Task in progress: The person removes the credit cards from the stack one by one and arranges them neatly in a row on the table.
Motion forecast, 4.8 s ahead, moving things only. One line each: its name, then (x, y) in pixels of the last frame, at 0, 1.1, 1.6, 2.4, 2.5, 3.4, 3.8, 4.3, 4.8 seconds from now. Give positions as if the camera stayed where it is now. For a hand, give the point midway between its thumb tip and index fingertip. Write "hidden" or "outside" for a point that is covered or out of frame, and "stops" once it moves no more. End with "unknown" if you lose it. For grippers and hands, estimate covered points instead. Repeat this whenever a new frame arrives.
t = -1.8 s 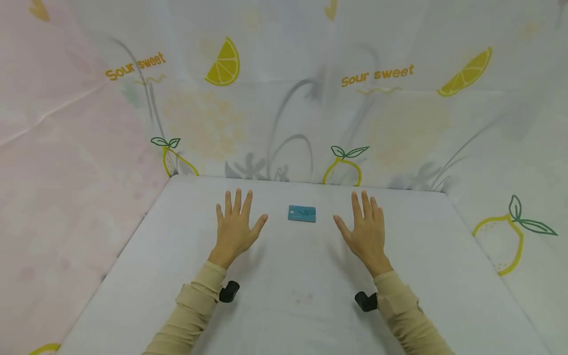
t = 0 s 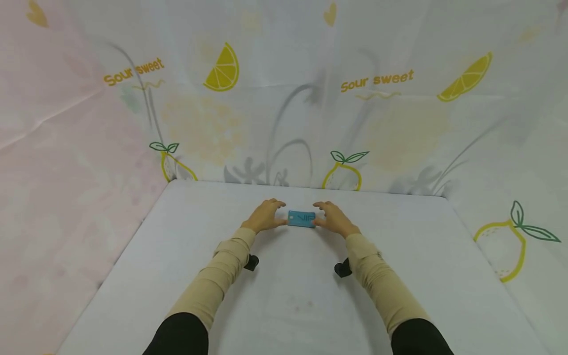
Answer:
light blue VIP card: (301, 219) (301, 219) (301, 219) (301, 215) (300, 215) (287, 222) (278, 224) (264, 227) (243, 237)
left hand: (282, 215) (289, 219) (289, 219) (287, 218) (286, 217) (272, 222) (264, 224) (249, 229) (227, 236)
right hand: (308, 214) (304, 221) (303, 220) (300, 218) (299, 218) (287, 225) (279, 227) (264, 232) (244, 240)

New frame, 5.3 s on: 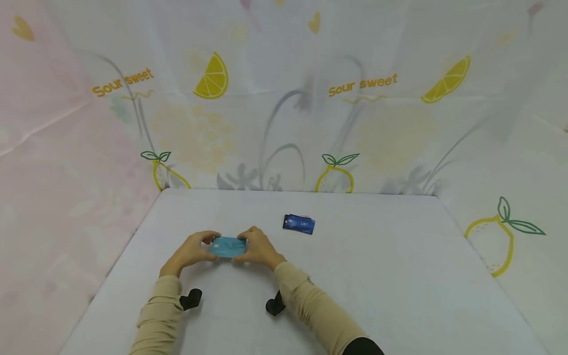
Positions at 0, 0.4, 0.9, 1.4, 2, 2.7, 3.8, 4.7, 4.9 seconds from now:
left hand: (214, 248) (208, 252) (208, 255) (209, 255) (209, 254) (209, 254) (242, 237) (273, 228) (274, 227)
right hand: (229, 251) (225, 253) (226, 254) (226, 254) (226, 254) (226, 254) (256, 240) (299, 229) (304, 228)

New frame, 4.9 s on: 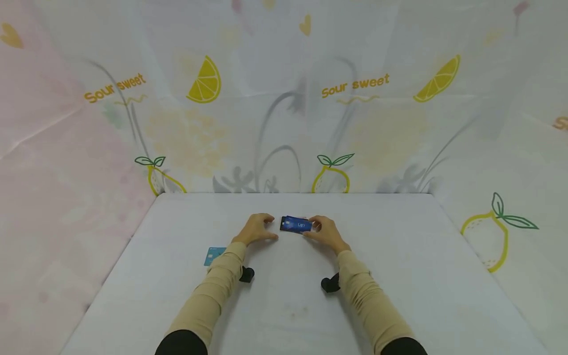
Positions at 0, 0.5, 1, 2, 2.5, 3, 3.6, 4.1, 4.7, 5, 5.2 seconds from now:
dark blue credit card: (297, 225) (297, 225) (298, 225) (297, 227) (297, 228) (296, 231) (293, 229) (282, 233) (273, 242) (270, 246) (268, 249)
left hand: (271, 229) (278, 227) (281, 225) (281, 225) (283, 227) (283, 229) (278, 232) (268, 235) (256, 243) (252, 247) (251, 250)
right hand: (302, 229) (300, 228) (301, 228) (299, 223) (297, 230) (296, 235) (292, 234) (285, 237) (275, 246) (272, 249) (270, 252)

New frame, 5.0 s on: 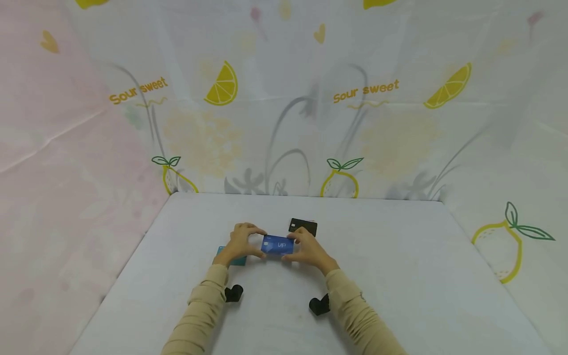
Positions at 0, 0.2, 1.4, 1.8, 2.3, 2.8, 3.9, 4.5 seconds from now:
dark blue credit card: (278, 246) (276, 248) (268, 254) (267, 255) (266, 255) stops
left hand: (261, 246) (259, 250) (250, 256) (248, 256) (246, 256) (245, 257) stops
right hand: (280, 249) (278, 252) (270, 257) (269, 258) stops

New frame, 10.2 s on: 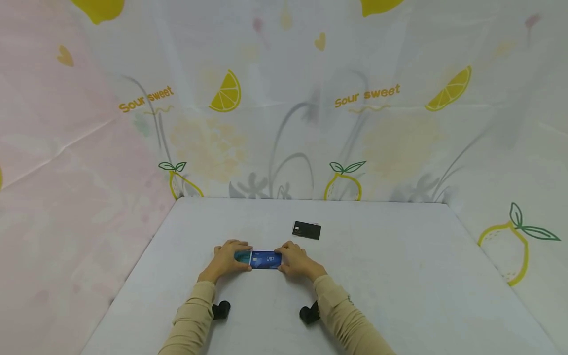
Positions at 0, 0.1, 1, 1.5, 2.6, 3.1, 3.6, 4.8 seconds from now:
left hand: (246, 259) (246, 259) (246, 260) (255, 254) (288, 232) (292, 232) stops
right hand: (271, 262) (272, 262) (272, 262) (284, 251) (310, 235) stops

